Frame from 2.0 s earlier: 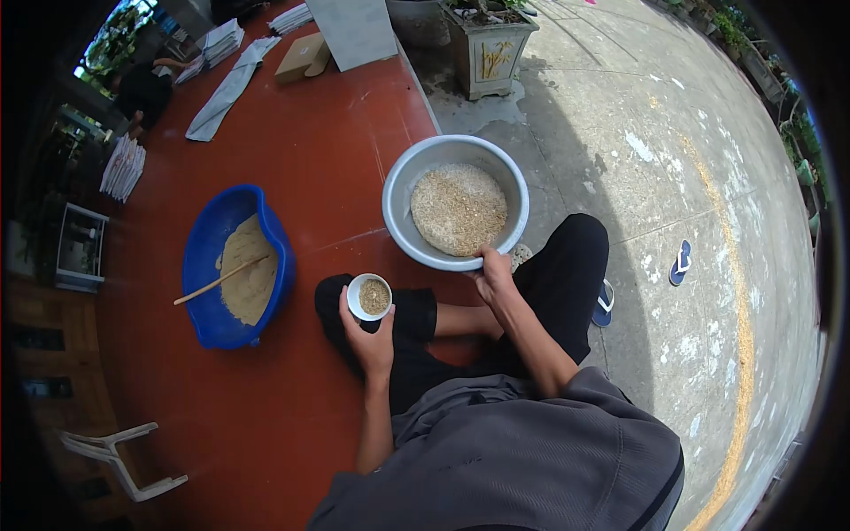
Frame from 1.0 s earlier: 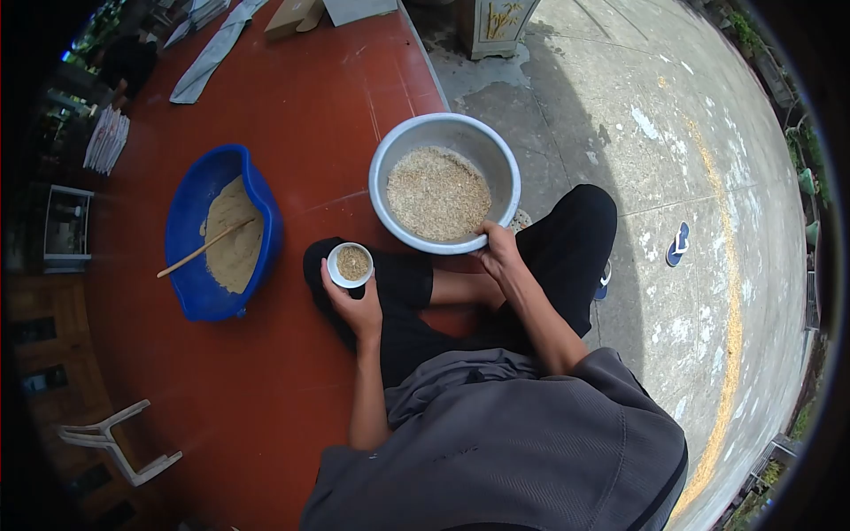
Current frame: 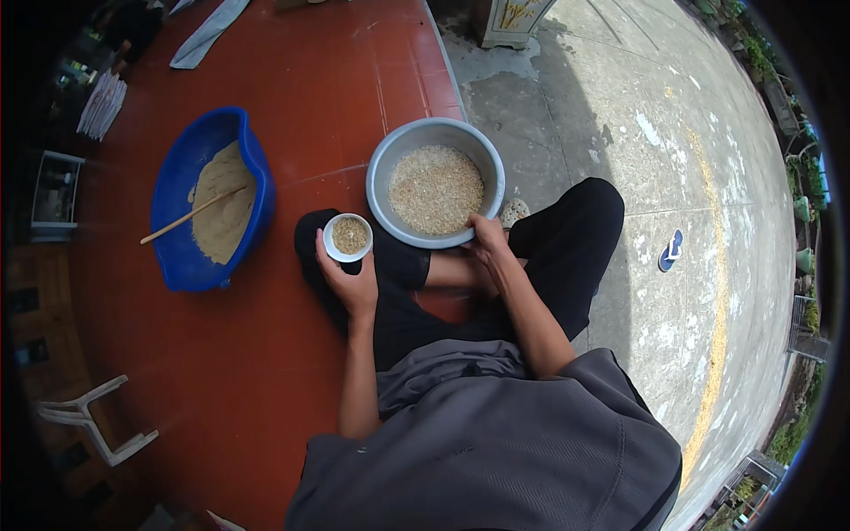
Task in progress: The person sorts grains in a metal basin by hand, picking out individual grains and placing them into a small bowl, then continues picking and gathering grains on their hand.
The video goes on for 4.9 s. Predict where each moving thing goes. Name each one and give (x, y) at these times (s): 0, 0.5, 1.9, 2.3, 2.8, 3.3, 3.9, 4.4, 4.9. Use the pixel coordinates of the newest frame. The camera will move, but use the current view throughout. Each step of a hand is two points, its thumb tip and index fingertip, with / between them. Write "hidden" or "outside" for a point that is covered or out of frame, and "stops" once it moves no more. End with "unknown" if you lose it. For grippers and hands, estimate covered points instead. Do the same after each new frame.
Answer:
small white bowl of grains: (348, 238) (342, 199) (387, 97) (382, 96) (376, 96) (367, 96) (383, 110) (391, 126) (386, 123)
left hand: (369, 246)/(320, 229) (363, 210)/(319, 188) (395, 116)/(370, 85) (394, 114)/(375, 80) (370, 111)/(367, 78) (339, 98)/(367, 78) (357, 98)/(392, 115) (371, 104)/(402, 120) (366, 103)/(398, 114)
right hand: (465, 219)/(467, 211) (468, 241)/(450, 215) (400, 190)/(392, 178) (400, 190)/(394, 183) (403, 194)/(396, 185) (400, 191)/(397, 189) (389, 142)/(393, 137) (388, 121)/(388, 114) (404, 115)/(399, 109)

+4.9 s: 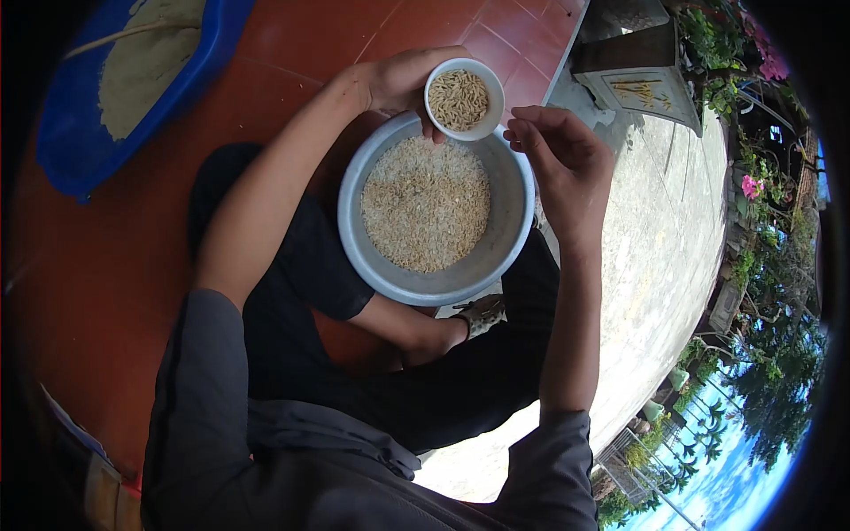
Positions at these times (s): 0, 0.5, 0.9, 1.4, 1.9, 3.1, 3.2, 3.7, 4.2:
small white bowl of grains: (465, 98) (482, 84) (488, 96) (495, 140) (491, 143) (495, 148) (494, 153) (497, 143) (486, 158)
left hand: (472, 50)/(487, 100) (471, 35)/(499, 91) (480, 50)/(499, 108) (503, 99)/(502, 153) (501, 102)/(493, 153) (505, 108)/(495, 158) (506, 112)/(493, 162) (507, 107)/(504, 151) (510, 123)/(513, 184)
right hand: (514, 131)/(513, 114) (486, 211)/(483, 186) (481, 208)/(482, 180) (495, 205)/(493, 200) (505, 186)/(509, 172) (495, 220)/(493, 207) (520, 201)/(519, 186) (449, 207)/(444, 200) (425, 250)/(423, 248)

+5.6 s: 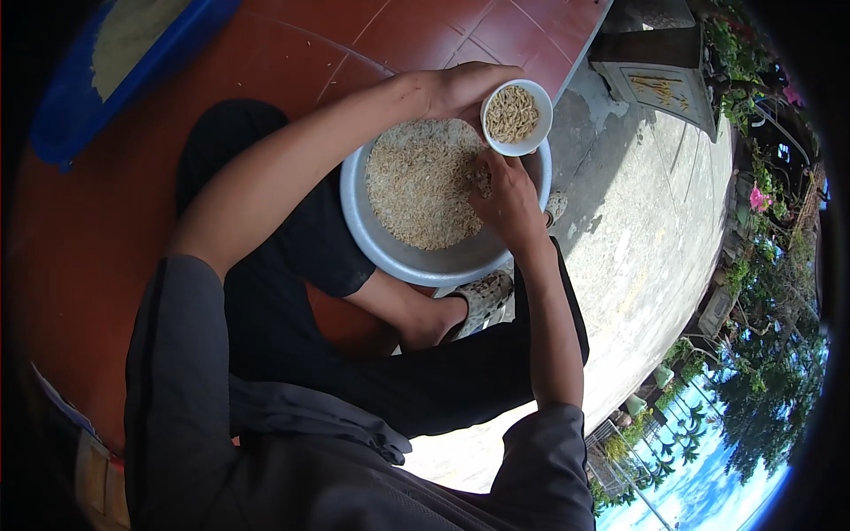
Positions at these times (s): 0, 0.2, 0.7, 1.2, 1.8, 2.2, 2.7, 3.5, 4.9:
small white bowl of grains: (517, 117) (516, 118) (526, 115) (518, 126) (516, 120) (517, 120) (519, 119) (520, 118) (418, 143)
left hand: (525, 73)/(537, 105) (528, 73)/(540, 108) (527, 74)/(534, 116) (528, 87)/(525, 132) (526, 79)/(524, 127) (525, 77)/(525, 127) (528, 78)/(527, 126) (530, 76)/(527, 126) (413, 93)/(448, 143)
right hand: (478, 190)/(481, 159) (479, 190)/(480, 168) (513, 198)/(515, 187) (553, 167)/(559, 153) (494, 214)/(489, 198) (458, 178)/(468, 149) (463, 179)/(464, 173) (442, 186)/(439, 153) (567, 279)/(575, 271)

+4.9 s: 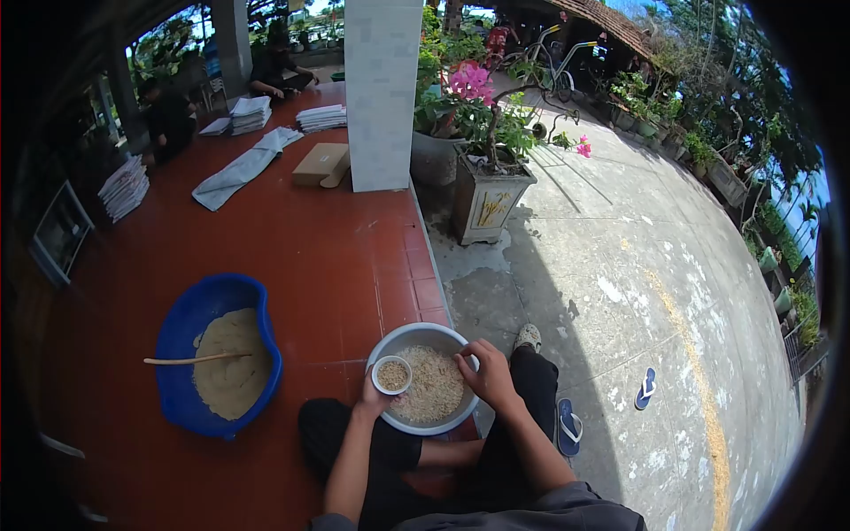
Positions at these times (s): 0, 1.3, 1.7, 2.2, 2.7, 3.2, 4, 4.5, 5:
small white bowl of grains: (390, 374) (380, 369) (393, 374) (405, 386) (416, 389) (404, 386) (395, 381) stops
left hand: (373, 359)/(401, 366) (358, 361)/(387, 353) (395, 370)/(395, 359) (411, 382)/(409, 373) (421, 387)/(419, 376) (405, 387)/(403, 372) (391, 379)/(395, 367) stops
right hand: (459, 361)/(462, 356) (497, 441)/(498, 427) (465, 409)/(456, 393) (446, 380)/(442, 367) (450, 383)/(448, 380) (444, 368)/(434, 358) (434, 383)/(431, 375) (434, 368)/(432, 367) (438, 345)/(436, 343)

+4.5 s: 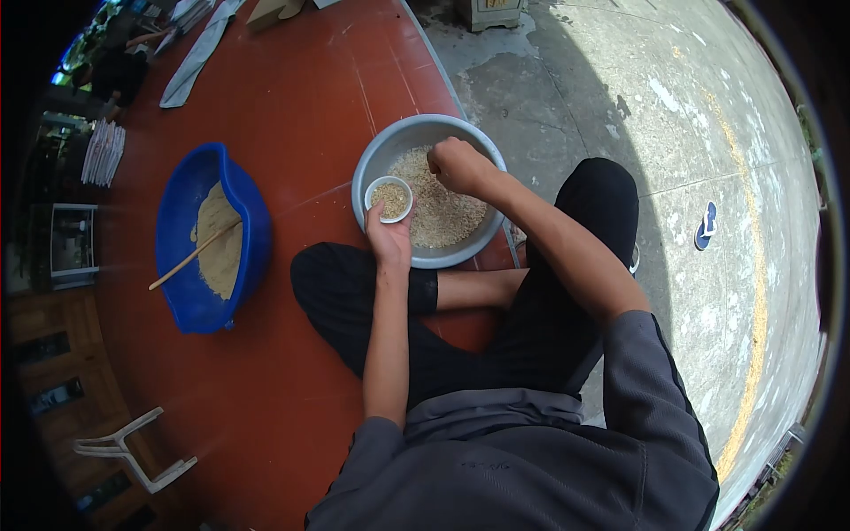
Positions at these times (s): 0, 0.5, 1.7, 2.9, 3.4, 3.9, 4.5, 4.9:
right hand: (439, 173)/(437, 172) (437, 140)/(435, 138) (459, 176)/(456, 167) (460, 193)/(450, 190) (454, 185)/(453, 184) (407, 190)/(399, 180) (464, 160)/(452, 157) (462, 172)/(462, 170)

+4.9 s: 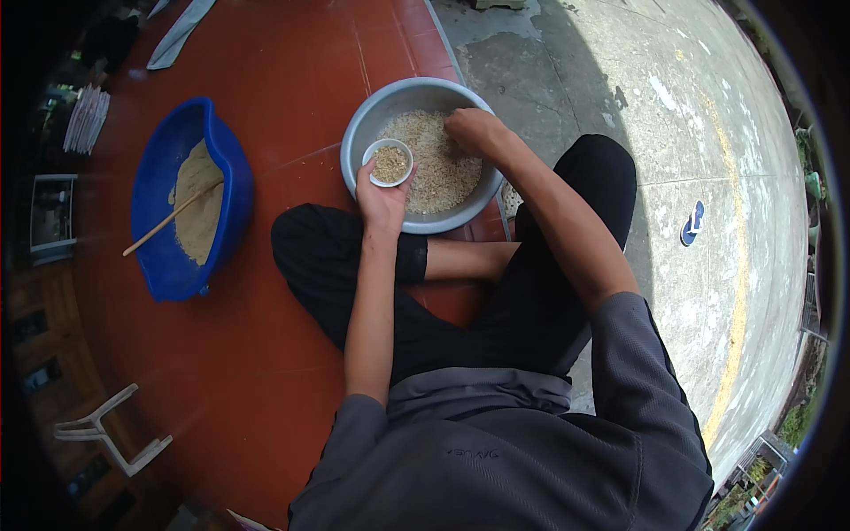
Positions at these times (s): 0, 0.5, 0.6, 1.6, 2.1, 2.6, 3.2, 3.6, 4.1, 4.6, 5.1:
small white bowl of grains: (388, 162) (388, 162) (387, 163) (388, 162) (388, 161) (387, 161) (388, 162) (388, 163) (385, 160) (378, 155) (317, 168)
right hand: (460, 139)/(459, 137) (459, 140)/(457, 139) (458, 139)/(454, 136) (444, 155)/(433, 150) (441, 183)/(427, 161) (435, 170)/(427, 164) (434, 179)/(429, 170) (424, 158)/(423, 152) (408, 143)/(412, 135) (405, 118)/(404, 114) (419, 142)/(415, 139)

